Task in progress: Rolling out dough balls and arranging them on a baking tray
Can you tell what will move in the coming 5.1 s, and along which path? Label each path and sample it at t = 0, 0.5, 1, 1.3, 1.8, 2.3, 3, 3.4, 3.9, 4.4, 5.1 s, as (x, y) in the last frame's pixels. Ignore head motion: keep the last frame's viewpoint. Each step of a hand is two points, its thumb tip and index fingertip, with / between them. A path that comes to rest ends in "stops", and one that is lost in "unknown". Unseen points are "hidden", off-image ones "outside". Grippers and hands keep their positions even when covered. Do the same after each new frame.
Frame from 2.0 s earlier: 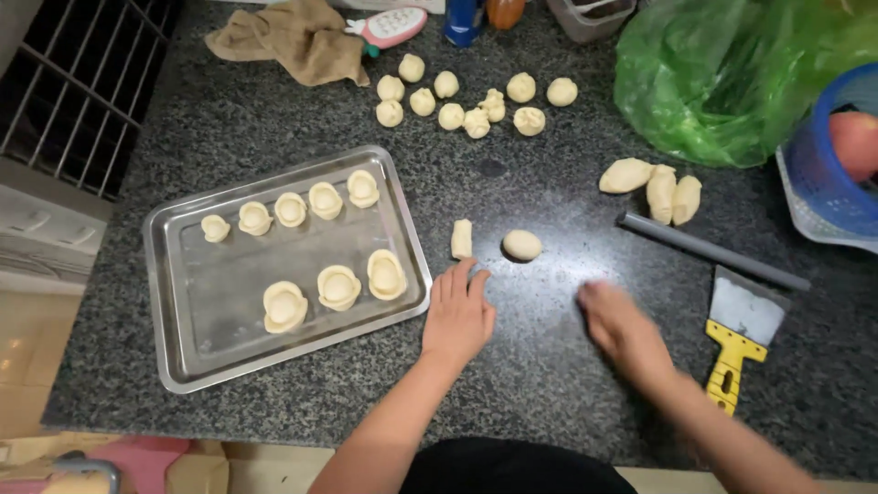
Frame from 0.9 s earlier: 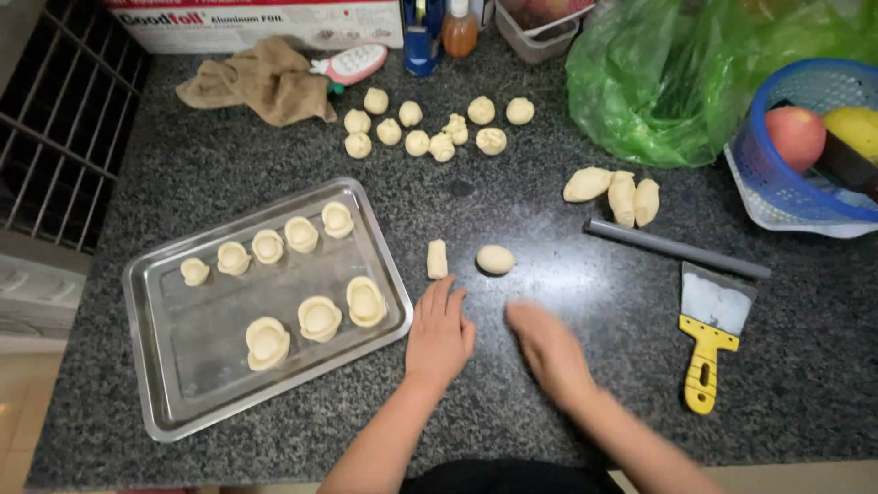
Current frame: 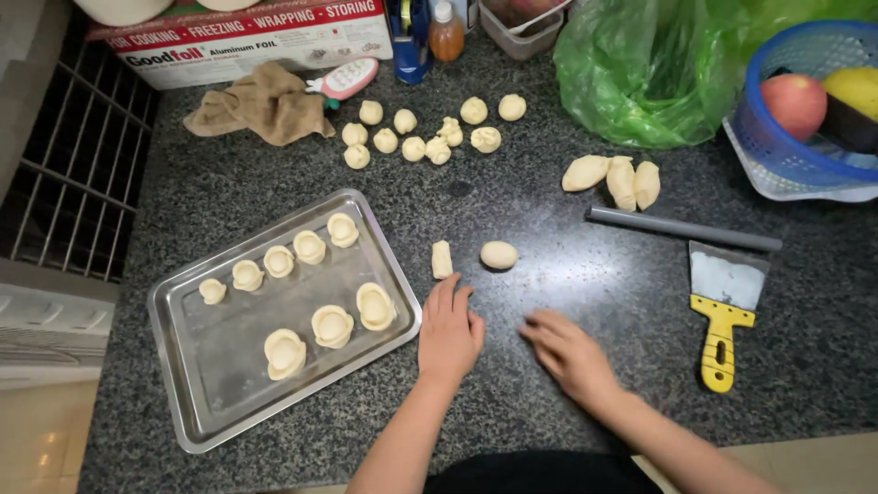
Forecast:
gray rolling pin: (685, 229) (685, 229) (685, 229) (685, 229) (685, 229) (685, 229) (683, 233) (641, 267) (567, 344) (552, 336) (545, 328)
small piece of dough: hidden hidden hidden hidden (555, 322) (550, 321) (538, 333) (531, 340) stops
yellow-handled scraper: (722, 312) (722, 312) (722, 312) (722, 312) (722, 312) (759, 335) (788, 324) stops
left hand: (469, 315)/(469, 292) (470, 313)/(470, 290) (471, 317)/(470, 292) (468, 314)/(466, 291) (524, 365)/(546, 336) (539, 350)/(563, 327) (598, 356)/(586, 308) (568, 340)/(541, 287) (488, 340)/(473, 299) (480, 327)/(477, 276) (480, 303)/(459, 254)
right hand: (534, 346)/(518, 331) (543, 366)/(534, 344) (545, 360)/(542, 351) (505, 338)/(500, 308) (645, 302)/(668, 266) (753, 360)/(782, 335) (692, 264)/(699, 221) (654, 291)/(649, 261) (555, 355)/(551, 326) (548, 321)/(551, 281) (542, 298)/(549, 263)

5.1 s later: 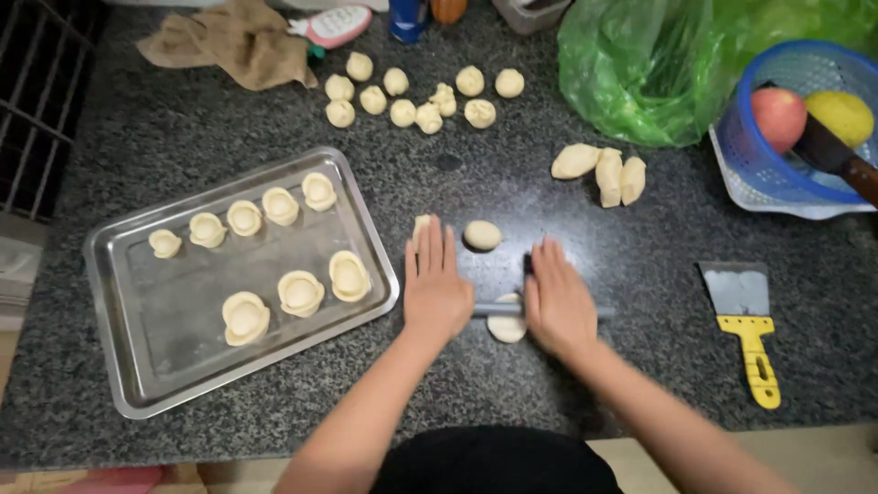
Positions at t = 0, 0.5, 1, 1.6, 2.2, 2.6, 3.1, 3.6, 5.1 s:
gray rolling pin: (527, 310) (530, 350) (634, 313) (525, 336) (508, 302) (506, 308) (512, 340) (572, 335) (532, 342)
metal baking tray: (240, 280) (240, 280) (240, 280) (240, 280) (240, 280) (240, 280) (240, 280) (234, 277) (219, 274)
left hand: (463, 279)/(447, 227) (475, 346)/(465, 303) (514, 320)/(508, 317) (453, 338)/(456, 327) (459, 264)/(441, 212) (460, 278)/(442, 222) (460, 325)/(435, 274) (386, 309)/(394, 276) (475, 313)/(464, 282)
right hand: (527, 280)/(536, 246) (539, 360)/(534, 332) (643, 332)/(648, 321) (526, 348)/(519, 327) (504, 260)/(528, 227) (508, 276)/(526, 235) (509, 342)/(518, 296) (604, 348)/(606, 333) (538, 361)/(537, 340)

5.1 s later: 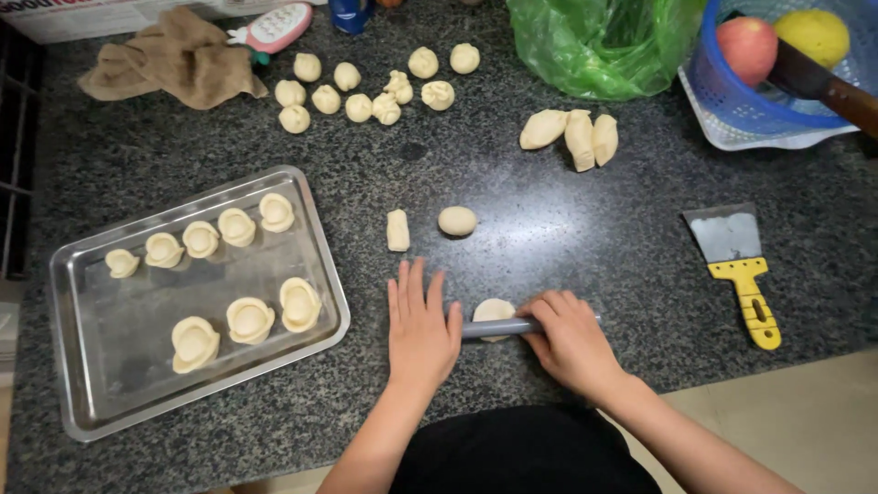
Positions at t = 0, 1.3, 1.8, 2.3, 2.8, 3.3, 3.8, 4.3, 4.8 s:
gray rolling pin: (513, 327) (516, 332) (520, 339) (505, 312) (568, 343) (612, 291) (524, 291) (512, 306) (485, 268)
small piece of dough: (495, 320) (495, 320) (495, 320) (495, 320) (495, 320) (502, 328) (482, 301) stops
left hand: (456, 304)/(440, 275) (464, 312)/(444, 263) (467, 325)/(445, 276) (453, 281)/(414, 236) (458, 301)/(465, 283) (503, 328)/(494, 323) (431, 311)/(411, 288) (455, 293)/(426, 258) (437, 214)/(399, 174)
right hand: (528, 341)/(525, 321) (534, 331)/(533, 289) (536, 339)/(532, 301) (517, 284)/(529, 247) (625, 346)/(618, 330) (630, 317)/(646, 306) (567, 308)/(570, 291) (530, 312)/(530, 283) (492, 220)/(512, 186)

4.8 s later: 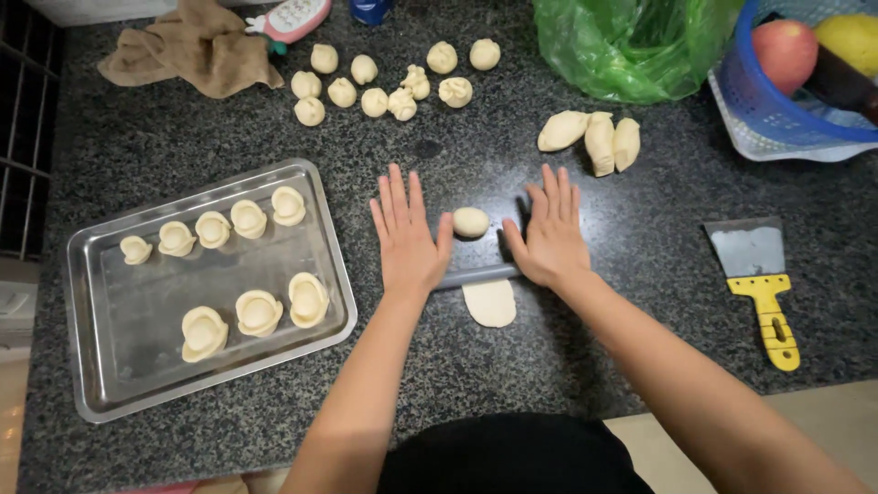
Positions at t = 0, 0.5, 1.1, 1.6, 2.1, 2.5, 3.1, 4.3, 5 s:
gray rolling pin: (497, 272) (519, 326) (502, 283) (533, 361) (640, 309) (605, 293) (521, 328) (498, 281) (504, 309)
small piece of dough: (490, 301) (490, 301) (490, 301) (490, 301) (496, 312) (498, 322) (490, 313) stops
left hand: (449, 215)/(413, 173) (464, 322)/(444, 281) (442, 250)/(423, 200) (463, 317)/(465, 294) (486, 296)/(479, 277) (478, 323)/(476, 317) (453, 313)/(438, 282) (441, 246)/(409, 190) (458, 317)/(428, 267)
right hand: (505, 223)/(528, 188) (537, 327)/(540, 288) (507, 235)/(527, 193) (569, 368)/(561, 351) (662, 338)/(681, 335) (626, 323)/(645, 314) (545, 345)/(541, 320) (502, 232)/(518, 187) (506, 289)/(504, 248)

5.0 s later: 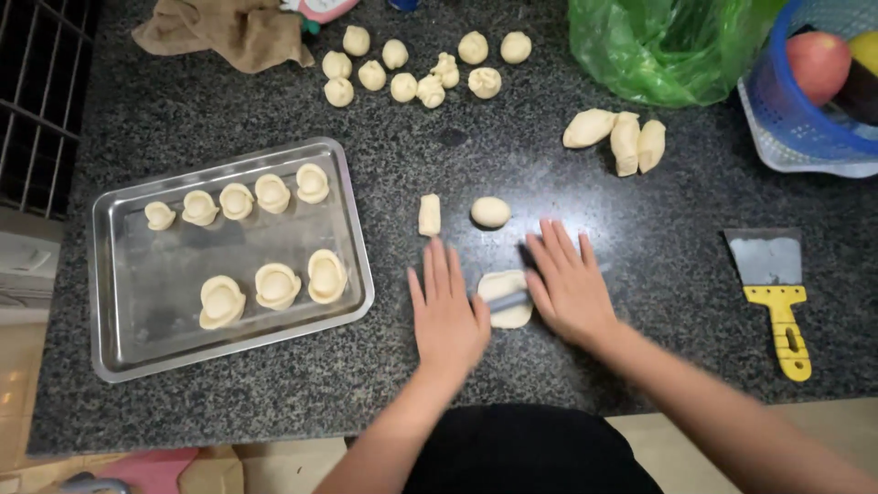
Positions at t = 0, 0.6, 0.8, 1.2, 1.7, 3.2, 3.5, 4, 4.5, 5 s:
gray rolling pin: (524, 296) (614, 313) (635, 313) (634, 294) (549, 292) (570, 340) (652, 287) (639, 294) (549, 309) (528, 267)
small piece of dough: (505, 299) (508, 303) (511, 304) (519, 302) (508, 300) (508, 300) (508, 301) (538, 326) (513, 299) (513, 299)
left hand: (477, 300)/(452, 249) (511, 292)/(492, 275) (512, 289)/(500, 283) (503, 296)/(490, 286) (455, 306)/(442, 284) (471, 290)/(486, 270) (509, 290)/(501, 270) (530, 310)/(520, 303) (476, 285)/(473, 254) (469, 218)/(450, 162)
right hand: (526, 277)/(527, 236) (645, 329)/(654, 323) (658, 329)/(676, 325) (646, 321)/(672, 312) (575, 312)/(578, 293) (588, 346)/(584, 333) (665, 314)/(683, 299) (652, 320)/(671, 309) (557, 321)/(552, 302) (531, 221)/(554, 182)

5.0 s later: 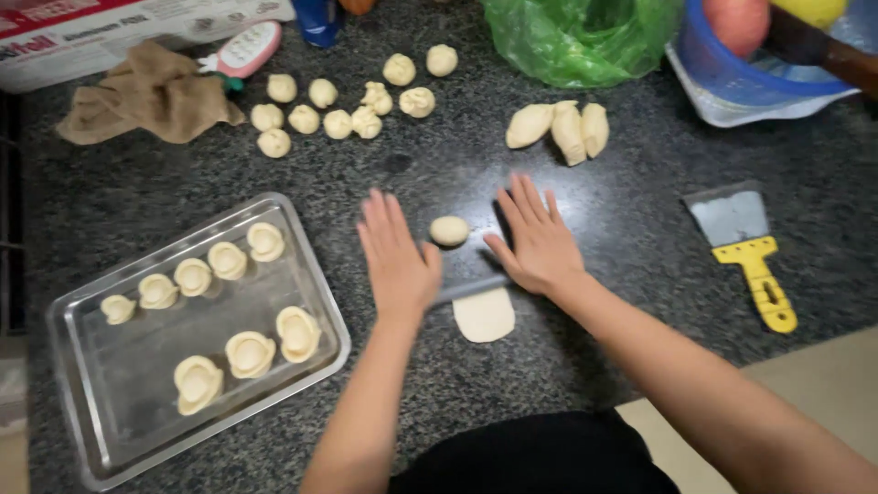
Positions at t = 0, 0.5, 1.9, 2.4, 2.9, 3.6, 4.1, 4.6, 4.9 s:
gray rolling pin: (491, 283) (515, 327) (623, 261) (615, 264) (598, 278) (498, 304) (518, 338) (515, 334) (536, 361)
small piece of dough: (484, 313) (484, 313) (489, 317) (529, 354) (496, 322) stops
left hand: (423, 246)/(389, 197) (457, 333)/(435, 285) (482, 304)/(470, 300) (522, 338)/(516, 332) (448, 333)/(428, 309) (458, 287)/(420, 245) (483, 353)/(457, 307) (469, 336)/(434, 293) (465, 359)/(450, 327)
right hand: (484, 236)/(499, 192) (530, 326)/(530, 285) (664, 294)/(665, 279) (659, 291)/(660, 278) (635, 297)/(639, 281) (485, 271)/(485, 228) (528, 337)/(520, 294) (519, 327)/(524, 282) (559, 362)/(553, 347)

